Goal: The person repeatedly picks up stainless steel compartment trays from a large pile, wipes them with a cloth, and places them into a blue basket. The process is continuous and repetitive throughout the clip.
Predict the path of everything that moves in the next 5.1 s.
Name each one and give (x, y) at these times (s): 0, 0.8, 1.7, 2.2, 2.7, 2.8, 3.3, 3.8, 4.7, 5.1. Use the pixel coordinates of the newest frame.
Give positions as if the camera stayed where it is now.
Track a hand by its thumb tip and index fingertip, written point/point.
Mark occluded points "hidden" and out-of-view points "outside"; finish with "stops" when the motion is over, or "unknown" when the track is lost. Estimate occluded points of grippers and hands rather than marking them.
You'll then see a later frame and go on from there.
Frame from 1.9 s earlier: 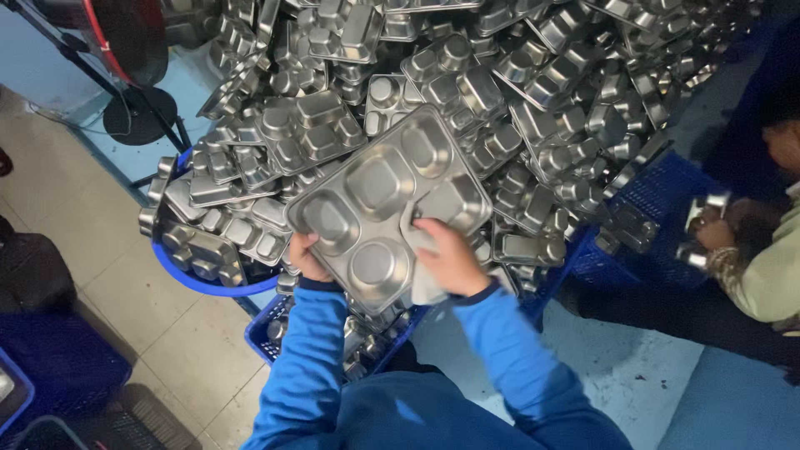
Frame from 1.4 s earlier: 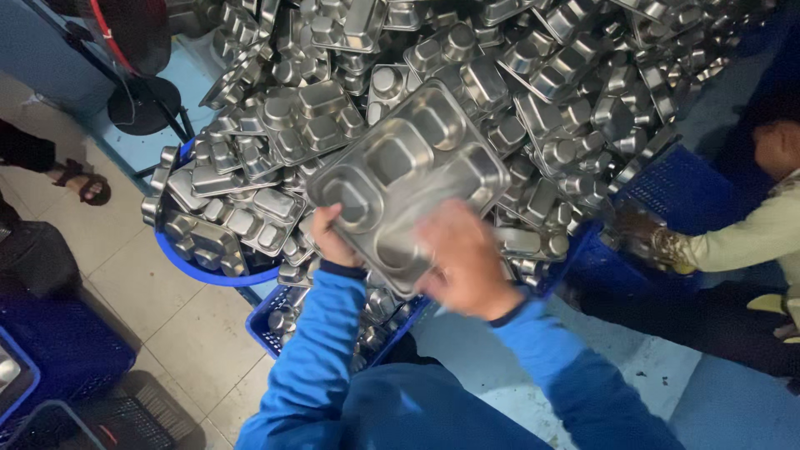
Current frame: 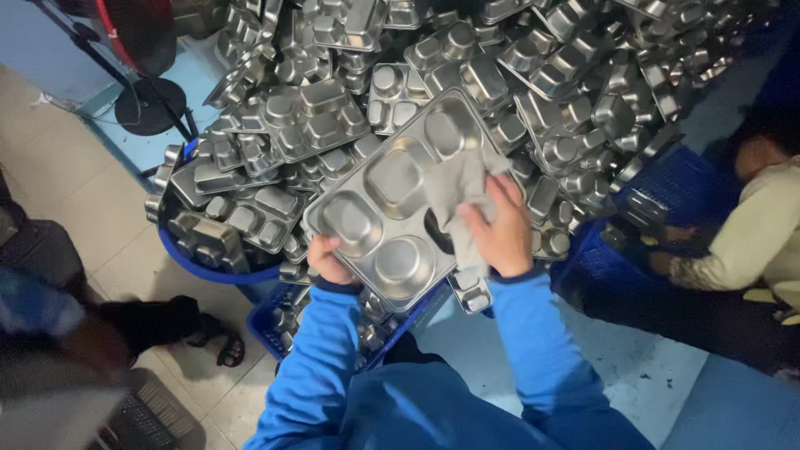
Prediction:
stainless steel compartment tray: (406, 200) (410, 191) (189, 366) (51, 424) outside stops
grey-white wiping cloth: (462, 198) (467, 228) (329, 357) (220, 382) (226, 390) (231, 382) (255, 347) (327, 291) (500, 271) (502, 278)
left hand: (331, 240)/(343, 200) (340, 247)/(337, 198) (238, 390)/(236, 392) (151, 442)/(150, 443) (149, 418)/(153, 417) (181, 394)/(184, 391) (232, 338)/(238, 328) (329, 292)/(327, 281) (443, 228)/(443, 222) (456, 223)/(452, 213)
right hand: (465, 205)/(487, 179) (411, 278)/(436, 225) (300, 332)/(303, 332) (185, 364)/(190, 361) (204, 377)/(207, 370) (215, 370)/(214, 365) (239, 332)/(232, 328) (355, 269)/(356, 261) (516, 281)/(511, 274) (513, 285)/(510, 280)

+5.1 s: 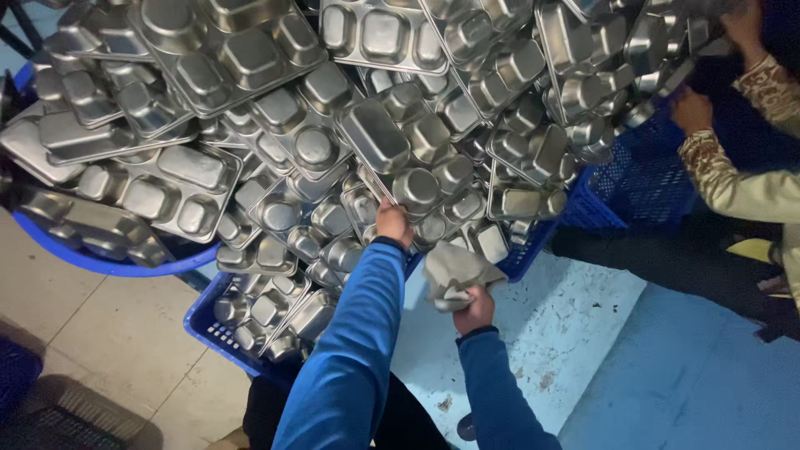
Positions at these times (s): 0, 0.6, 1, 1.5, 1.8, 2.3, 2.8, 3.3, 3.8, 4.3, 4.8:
grey-white wiping cloth: (458, 273) (457, 229) (441, 243) (482, 215) (397, 262) (244, 386) (265, 437) outside outside outside (267, 434)
stainless steel compartment tray: (406, 150) (390, 164) (400, 162) (372, 212) (325, 195) (174, 339) (232, 347) (285, 362) (255, 407) (275, 354) (79, 385)
left hand: (407, 204)/(402, 190) (381, 236)/(378, 208) (393, 244)/(394, 220) (249, 218)/(269, 207) (249, 248)/(251, 229) (37, 345)/(69, 298) (98, 394)/(109, 334) (143, 441)/(159, 369) outside/(123, 412) (134, 429)/(163, 386) outside/(24, 440)
right hand: (470, 281)/(466, 274) (463, 226)/(460, 216) (462, 220)/(444, 212) (473, 208)/(472, 197) (397, 248)/(380, 234) (291, 411)/(261, 384) outside/(242, 405) outside outside outside/(383, 429) (261, 415)/(247, 399)

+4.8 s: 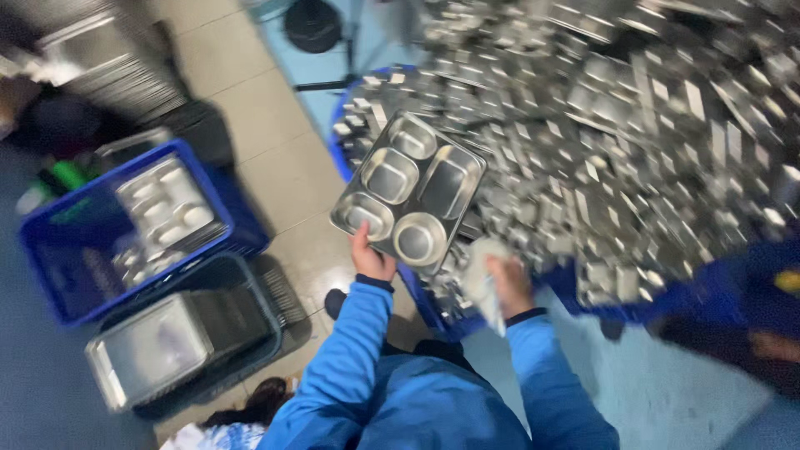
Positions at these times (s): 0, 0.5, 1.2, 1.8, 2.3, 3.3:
grey-white wiping cloth: (484, 278) (349, 287) (325, 259) (404, 222) (491, 282) (614, 281)
stainless steel compartment tray: (409, 191) (285, 254) (179, 212) (179, 212) (179, 212) hidden
left hand: (365, 224)/(363, 209) (277, 293)/(271, 302) (258, 261)/(250, 274) (392, 222)/(395, 217) (506, 255)/(509, 253) (590, 232)/(566, 218)
right hand: (489, 261)/(481, 250) (325, 257)/(339, 242) (301, 247)/(316, 234) (419, 211)/(413, 211) (507, 262)/(496, 254) (632, 276)/(622, 266)

